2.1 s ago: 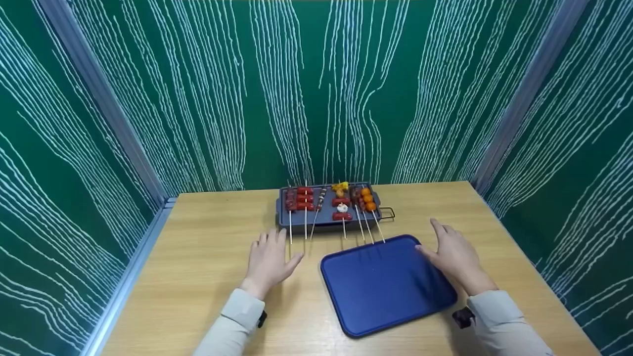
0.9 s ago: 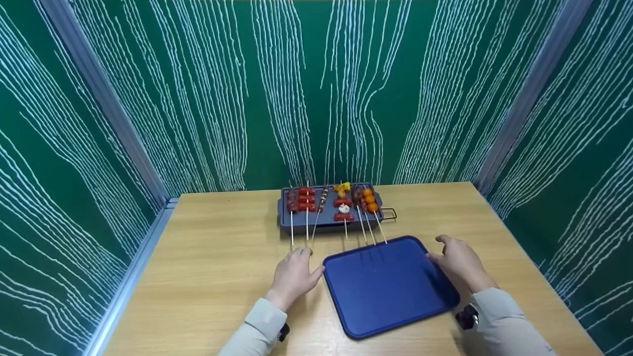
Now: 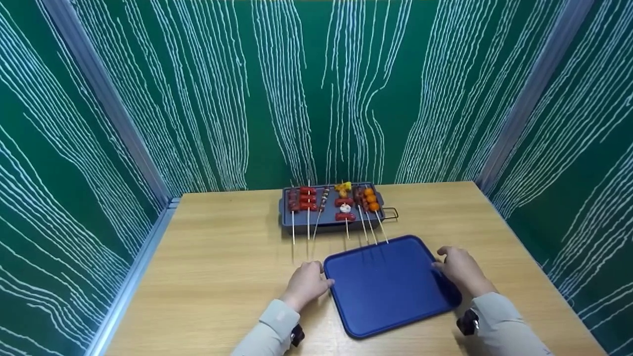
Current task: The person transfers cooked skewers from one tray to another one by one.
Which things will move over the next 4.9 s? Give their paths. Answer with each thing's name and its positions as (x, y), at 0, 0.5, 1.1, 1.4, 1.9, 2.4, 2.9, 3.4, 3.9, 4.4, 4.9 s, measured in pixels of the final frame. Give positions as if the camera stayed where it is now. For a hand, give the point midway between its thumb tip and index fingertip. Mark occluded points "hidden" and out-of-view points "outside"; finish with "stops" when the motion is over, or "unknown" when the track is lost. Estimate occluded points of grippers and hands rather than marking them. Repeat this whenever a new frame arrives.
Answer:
blue plastic tray: (392, 285) (392, 285) (392, 284) (392, 285) (390, 286) (387, 288) (384, 288) (378, 289) (370, 289) (356, 289) (345, 289)
left hand: (341, 279) (346, 287) (344, 288) (343, 288) (341, 289) (335, 285) (333, 285) (327, 284) (319, 282) (307, 279) (298, 278)
right hand: (449, 257) (451, 260) (450, 263) (451, 262) (450, 265) (449, 269) (446, 270) (442, 274) (436, 278) (424, 283) (414, 285)

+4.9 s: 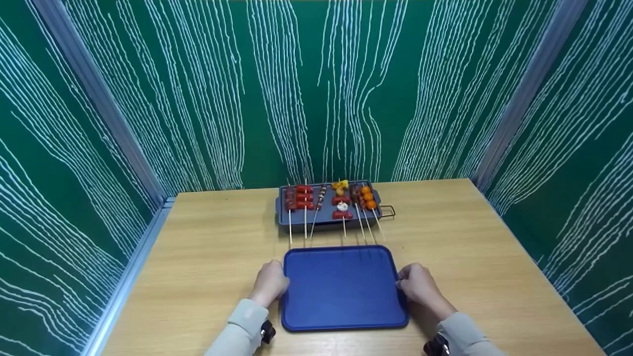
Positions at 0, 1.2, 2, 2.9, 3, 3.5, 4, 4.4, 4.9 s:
right hand: (412, 282) (403, 280) (411, 248) (405, 222) (404, 220) (399, 213) (396, 213) (392, 218) (388, 223)

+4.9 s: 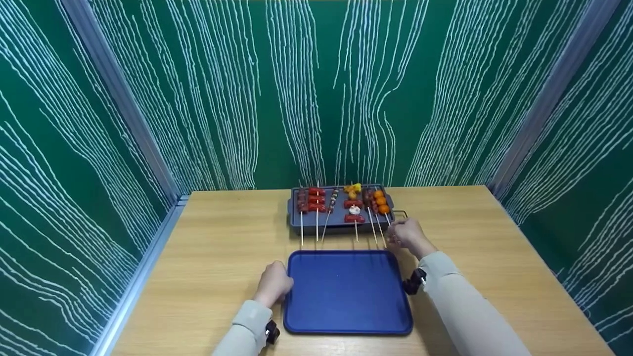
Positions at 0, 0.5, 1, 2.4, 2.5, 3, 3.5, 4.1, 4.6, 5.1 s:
skewer with three orange balls: (384, 209) (383, 209) (383, 209) (381, 199) (382, 199) (385, 201) (388, 204) (391, 215) (396, 224) (400, 236)
right hand: (401, 229) (403, 229) (402, 228) (399, 220) (399, 221) (402, 226) (403, 230) (408, 240) (414, 252) (419, 265)

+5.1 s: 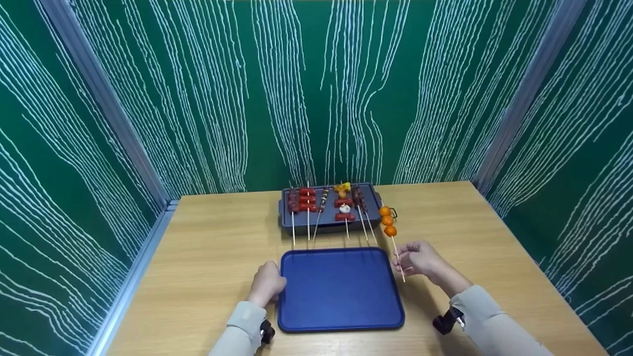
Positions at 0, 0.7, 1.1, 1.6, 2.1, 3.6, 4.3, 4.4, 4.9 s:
skewer with three orange balls: (390, 231) (390, 243) (390, 253) (385, 263) (383, 269) stops
right hand: (409, 259) (412, 273) (412, 283) (407, 292) (404, 297) (402, 302) (407, 272) (407, 267) (405, 252)

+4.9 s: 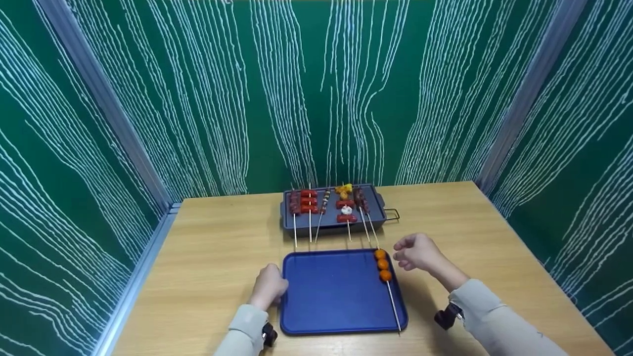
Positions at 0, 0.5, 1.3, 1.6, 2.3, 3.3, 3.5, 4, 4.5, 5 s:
right hand: (407, 254) (406, 237) (402, 223) (399, 218) (391, 217) (384, 226) (385, 227) (383, 230) (384, 229) (385, 224)

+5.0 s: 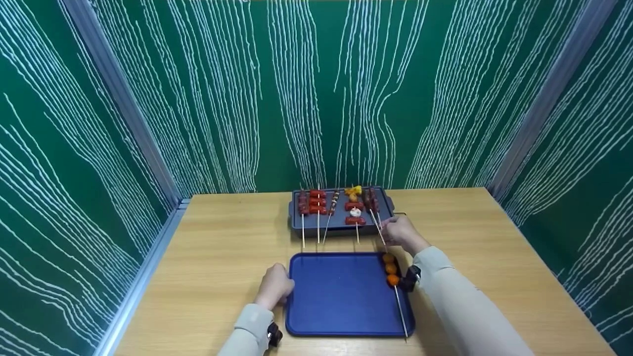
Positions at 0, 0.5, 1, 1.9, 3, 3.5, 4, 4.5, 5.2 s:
dark red meat skewer: (377, 210) (379, 206) (380, 203) (381, 202) (381, 210) (381, 219) (379, 229) (377, 240) (374, 254)
right hand: (394, 228) (395, 225) (397, 224) (396, 226) (396, 235) (396, 244) (395, 257) (393, 268) (393, 284)

